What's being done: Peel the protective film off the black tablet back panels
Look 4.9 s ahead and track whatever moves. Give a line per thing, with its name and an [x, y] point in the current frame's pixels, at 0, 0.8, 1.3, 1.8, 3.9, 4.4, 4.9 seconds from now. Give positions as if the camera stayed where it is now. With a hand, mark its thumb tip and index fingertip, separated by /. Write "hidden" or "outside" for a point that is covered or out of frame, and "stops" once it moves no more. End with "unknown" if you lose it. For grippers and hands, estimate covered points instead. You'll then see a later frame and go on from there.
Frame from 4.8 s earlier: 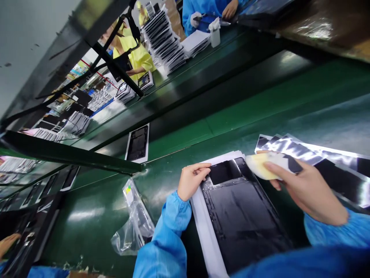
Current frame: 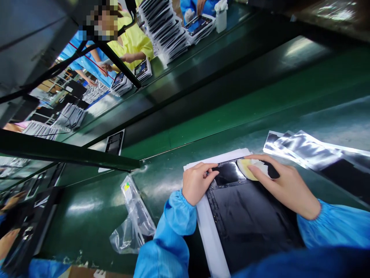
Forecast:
yellow and white wiping pad: [252, 168] [251, 169] [249, 169] [232, 169] [278, 203] [286, 151] outside
black tablet back panel on white sheet: [250, 216] [250, 216] [250, 216] [250, 216] [300, 204] [290, 187] hidden
small black film patch: [228, 172] [229, 174] [228, 178] [228, 178] hidden [269, 121] hidden
left hand: [216, 172]/[218, 166] [217, 173]/[218, 167] [215, 180]/[217, 168] [212, 187]/[221, 179] [214, 151]/[221, 136] [213, 160]/[212, 150] unknown
right hand: [253, 169]/[246, 159] [252, 169]/[246, 160] [246, 168]/[241, 161] [235, 170]/[229, 161] [280, 194]/[277, 194] [306, 140]/[282, 136] outside

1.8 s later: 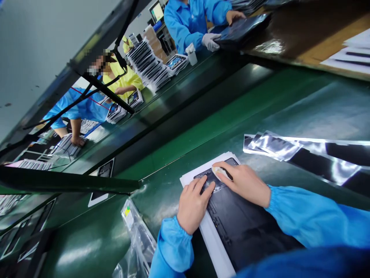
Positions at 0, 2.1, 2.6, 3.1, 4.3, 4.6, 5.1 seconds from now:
yellow and white wiping pad: [220, 172] [253, 191] [255, 149] [369, 202] outside outside [331, 202]
black tablet back panel on white sheet: [243, 220] [250, 181] [251, 174] hidden [208, 129] stops
small black film patch: [213, 180] hidden [236, 128] hidden hidden hidden hidden
small black film patch: hidden hidden hidden hidden [291, 147] [297, 129] [291, 170]
left hand: [208, 193]/[214, 184] [203, 159]/[204, 145] [204, 167]/[203, 159] unknown
right hand: [221, 172]/[216, 166] [255, 184]/[247, 183] [264, 138]/[250, 138] outside/[351, 183] outside/[357, 206] outside [332, 184]/[311, 179]

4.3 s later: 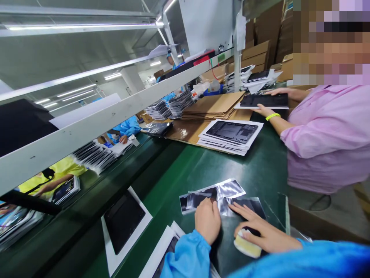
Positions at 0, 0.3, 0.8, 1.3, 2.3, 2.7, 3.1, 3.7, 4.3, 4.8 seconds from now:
yellow and white wiping pad: [247, 244] [253, 236] [213, 244] outside [169, 252] [171, 256] stops
small black film patch: [201, 201] [192, 190] [196, 225] [171, 265] [150, 277] stops
left hand: [213, 202]/[218, 203] [191, 194]/[200, 207] [192, 243]/[198, 219] [167, 277]/[174, 272] outside/[155, 273] outside/[157, 275] stops
right hand: [242, 234]/[237, 234] [249, 227]/[245, 226] [209, 228]/[201, 229] [203, 275]/outside [168, 254]/[163, 243] [170, 259]/[165, 248] stops

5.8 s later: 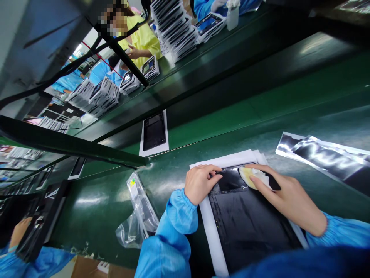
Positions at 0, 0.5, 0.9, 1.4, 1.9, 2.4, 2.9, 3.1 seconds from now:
yellow and white wiping pad: [253, 178] [253, 178] [253, 178] [226, 178] [248, 179] [289, 174] [271, 200] [306, 193]
black tablet back panel on white sheet: [250, 222] [250, 222] [250, 222] [250, 222] [250, 222] [258, 226] [258, 216] [286, 216]
small black film patch: [231, 180] [230, 180] [231, 183] [231, 183] [231, 183] [251, 185] [260, 186] [297, 175]
left hand: [220, 175]/[221, 171] [221, 175]/[222, 170] [216, 185]/[222, 178] [210, 192]/[224, 188] [207, 186]/[223, 178] [234, 168]/[230, 152] [232, 165]/[234, 164] [217, 157]/[212, 134]
right hand: [254, 180]/[248, 168] [255, 180]/[247, 168] [254, 180]/[246, 168] [230, 181]/[224, 171] [251, 180]/[243, 169] [301, 170]/[281, 160] [277, 195]/[261, 183] [320, 186]/[298, 174]

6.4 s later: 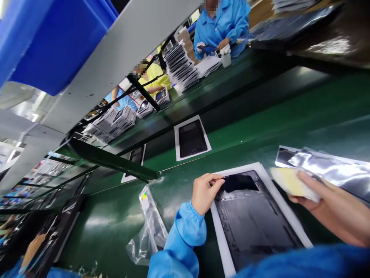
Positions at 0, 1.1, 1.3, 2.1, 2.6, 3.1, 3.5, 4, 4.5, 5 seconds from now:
yellow and white wiping pad: [294, 183] [254, 182] stops
right hand: [298, 176]/[278, 167] [257, 178]/[251, 173] stops

